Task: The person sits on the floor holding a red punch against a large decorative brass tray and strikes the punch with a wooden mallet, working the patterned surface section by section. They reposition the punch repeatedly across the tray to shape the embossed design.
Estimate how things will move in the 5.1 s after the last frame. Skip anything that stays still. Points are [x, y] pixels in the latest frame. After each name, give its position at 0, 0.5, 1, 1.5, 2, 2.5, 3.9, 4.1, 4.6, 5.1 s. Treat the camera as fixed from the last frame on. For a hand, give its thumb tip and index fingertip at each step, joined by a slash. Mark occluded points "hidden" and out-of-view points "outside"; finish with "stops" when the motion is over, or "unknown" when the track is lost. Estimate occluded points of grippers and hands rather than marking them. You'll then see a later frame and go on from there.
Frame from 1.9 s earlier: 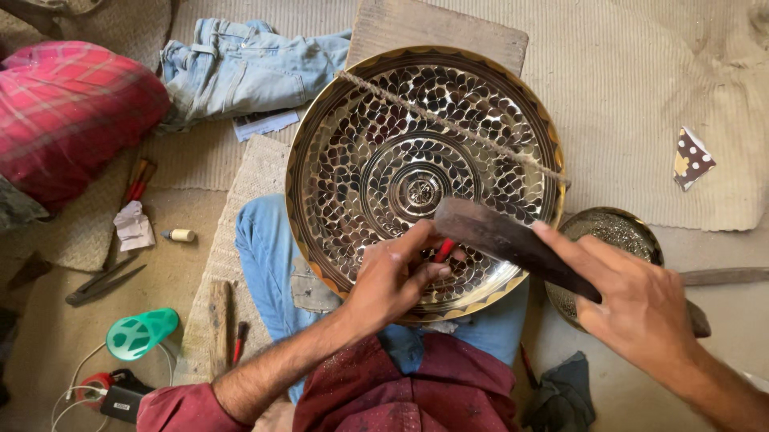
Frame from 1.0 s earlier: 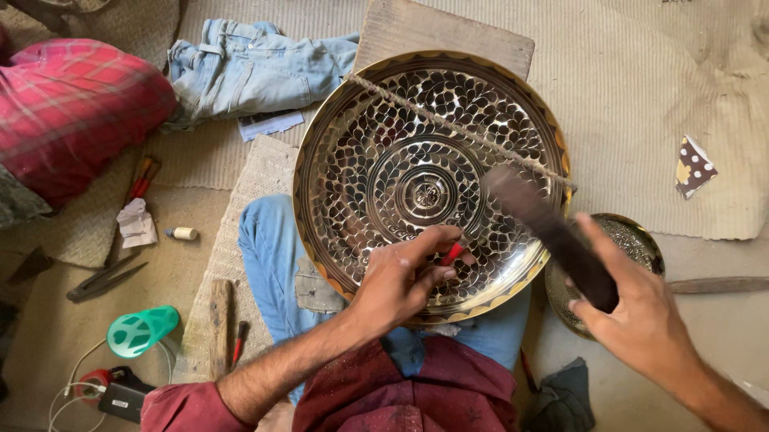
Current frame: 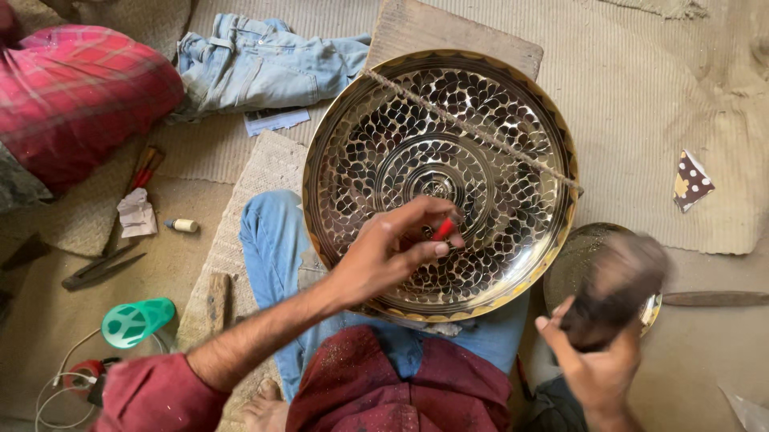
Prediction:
red metal punch: [443, 229] [468, 295] [466, 297] [470, 290] [472, 290] [470, 291] [466, 422] [465, 419] [454, 393] [471, 409]
dark wooden mallet: [604, 306] [581, 365] [548, 352] [648, 379] [600, 334] [553, 324] hidden hidden [407, 423] [501, 373]
left hand: [445, 246]/[462, 213] [453, 307]/[494, 290] [449, 310]/[493, 299] [452, 305]/[493, 284] [458, 308]/[499, 283] [455, 302]/[499, 285] [441, 431]/outside [436, 431]/[485, 422] [413, 410]/[466, 396] [451, 419]/[487, 410]
right hand: [547, 323]/[590, 294] [527, 371]/[575, 357] [536, 377]/[568, 350] [559, 369]/[623, 356] [547, 359]/[583, 315] [555, 348]/[590, 298] outside/[397, 406] [420, 430]/[434, 380] [437, 415]/[453, 377] [443, 404]/[460, 376]

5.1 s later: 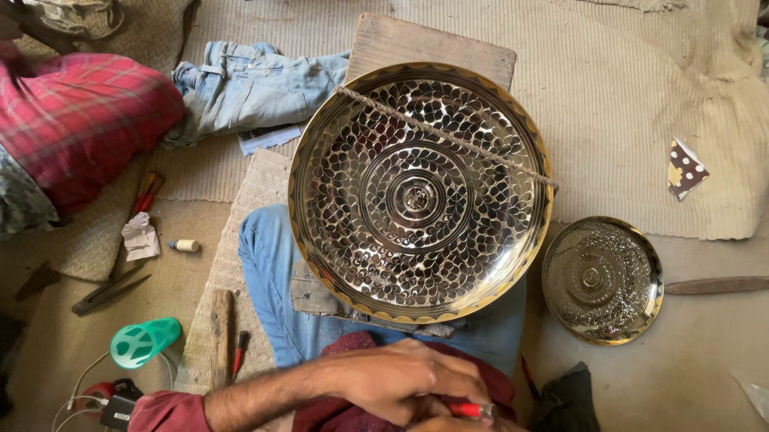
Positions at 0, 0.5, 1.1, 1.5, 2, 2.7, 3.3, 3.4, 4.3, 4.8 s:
red metal punch: [466, 410] [391, 263] [392, 266] [394, 272] [397, 269] [398, 269] [398, 270] [398, 270] [404, 271] [405, 271]
dark wooden mallet: [497, 374] [561, 340] [531, 274] [539, 257] [525, 255] [518, 243] [516, 248] [537, 262] [569, 220] [524, 281]
left hand: [447, 421]/[482, 410] [399, 276]/[389, 242] [401, 283]/[387, 246] [402, 287]/[394, 253] [401, 286]/[393, 249] [401, 284]/[396, 250] [401, 288]/[397, 250] [399, 286]/[399, 251] [400, 288]/[404, 255] [400, 284]/[406, 256]
right hand: [438, 405]/[453, 377] [506, 331]/[517, 330] [539, 307]/[523, 236] [544, 267]/[481, 222] [560, 278]/[484, 212] [563, 284]/[496, 202] [562, 290]/[500, 210] [569, 286]/[491, 223] [547, 280]/[578, 182] [558, 314]/[511, 244]

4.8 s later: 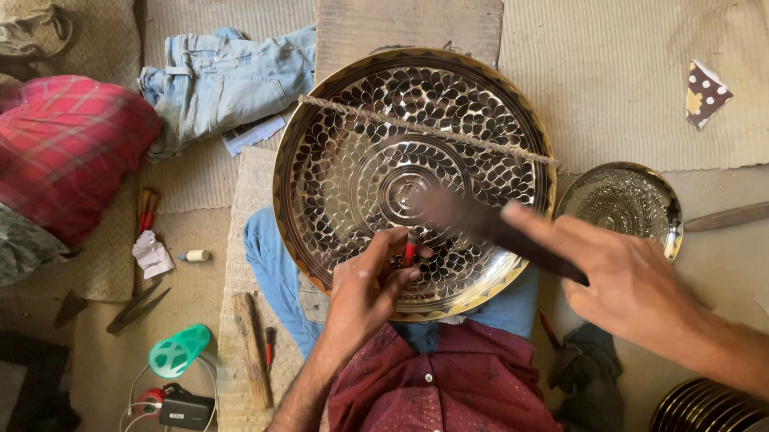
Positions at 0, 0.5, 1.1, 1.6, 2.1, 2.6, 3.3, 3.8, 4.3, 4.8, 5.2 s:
dark wooden mallet: [535, 246] [539, 239] [539, 235] [551, 214] [599, 193] [527, 246] [531, 237] [551, 253] [553, 248] [542, 235] [534, 244]
right hand: [573, 276]/[518, 210] [580, 273]/[530, 188] [569, 271]/[525, 185] [560, 259]/[558, 161] [560, 251]/[611, 158] [565, 273]/[522, 213] [550, 280]/[529, 194] [584, 275]/[517, 221] [587, 270]/[518, 221] [569, 258]/[548, 193] [557, 274]/[541, 195]

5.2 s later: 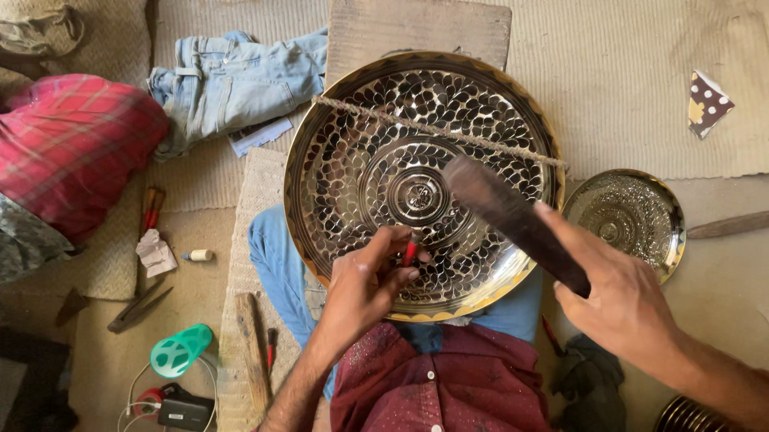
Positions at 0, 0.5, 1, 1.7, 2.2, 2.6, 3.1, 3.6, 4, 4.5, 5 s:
red metal punch: [411, 252] [414, 251] [415, 252] [413, 248] [425, 205] [444, 209] [441, 208] [443, 210] stops
dark wooden mallet: [541, 245] [547, 264] [541, 246] [551, 233] [589, 270] [609, 226] [645, 170] [544, 219] [542, 217] [561, 198] [550, 213]
left hand: [410, 268]/[415, 237] [413, 269]/[417, 243] [414, 271]/[417, 240] [411, 261]/[418, 232] [429, 218]/[429, 192] [446, 219]/[452, 190] [445, 220]/[450, 187] [446, 221]/[454, 189] [447, 223]/[455, 190] [446, 218]/[457, 188] [443, 218]/[455, 188]
right hand: [563, 276]/[549, 195] [575, 290]/[535, 228] [564, 280]/[542, 200] [567, 266]/[556, 202] [528, 272]/[551, 266] [553, 270]/[601, 237] [566, 240]/[617, 197] [582, 240]/[547, 183] [578, 238]/[543, 177] [569, 240]/[573, 154] [591, 236]/[547, 173]

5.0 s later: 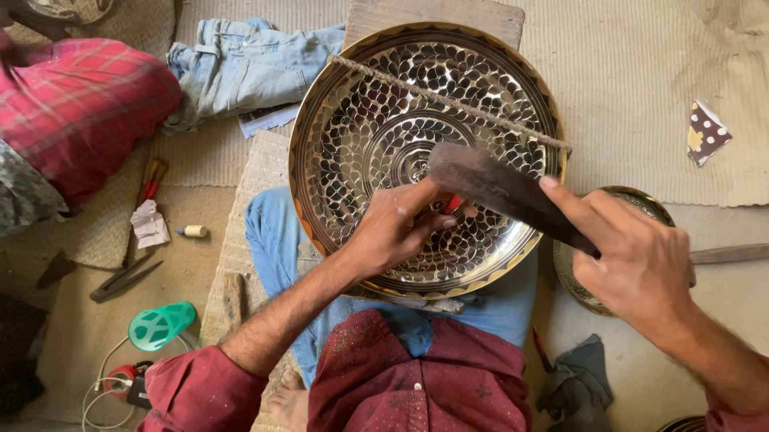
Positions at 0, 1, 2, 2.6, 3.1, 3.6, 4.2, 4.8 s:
red metal punch: [453, 204] [444, 206] [448, 208] [449, 207] [446, 204] [426, 200] [439, 215] [442, 216]
dark wooden mallet: [553, 220] [548, 212] [580, 196] [584, 192] [583, 178] [581, 276] [672, 221] [552, 238]
left hand: [447, 214]/[463, 183] [442, 220]/[450, 189] [438, 218]/[454, 190] [443, 216]/[457, 192] [444, 218]/[456, 187] [427, 216]/[432, 183] [437, 232]/[448, 196] [436, 230]/[453, 199]
right hand: [592, 245]/[553, 178] [569, 241]/[564, 173] [572, 244]/[604, 162] [579, 240]/[609, 154] [572, 239]/[605, 138] [519, 278]/[546, 272] [585, 262]/[670, 214] [567, 261]/[561, 191]

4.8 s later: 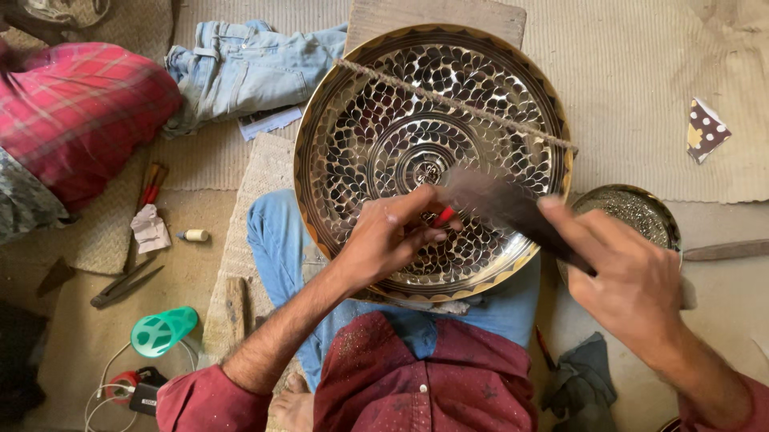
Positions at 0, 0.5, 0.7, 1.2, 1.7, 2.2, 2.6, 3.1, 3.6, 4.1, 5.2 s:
red metal punch: [445, 216] [448, 214] [448, 215] [449, 214] [441, 210] [424, 226] [421, 225] [425, 227] [427, 227] [427, 229] [400, 238]
dark wooden mallet: [555, 236] [563, 223] [562, 224] [559, 223] [558, 225] [560, 225] [548, 217] [549, 236] [550, 215] [556, 237] [551, 232]
left hand: [439, 230]/[455, 198] [435, 229]/[454, 199] [436, 227]/[458, 201] [437, 228]/[456, 198] [431, 217]/[448, 188] [424, 234]/[430, 206] [419, 237]/[425, 209] [419, 238]/[429, 209] [421, 238]/[435, 213] [420, 239]/[436, 214] [410, 251]/[402, 226]
right hand: [571, 259]/[564, 189] [565, 261]/[568, 181] [569, 255]/[568, 180] [581, 255]/[566, 183] [571, 248]/[559, 176] [582, 231]/[558, 180] [552, 254]/[546, 176] [558, 255]/[541, 182] [558, 254]/[552, 171] [566, 252]/[542, 179] [582, 257]/[528, 192]

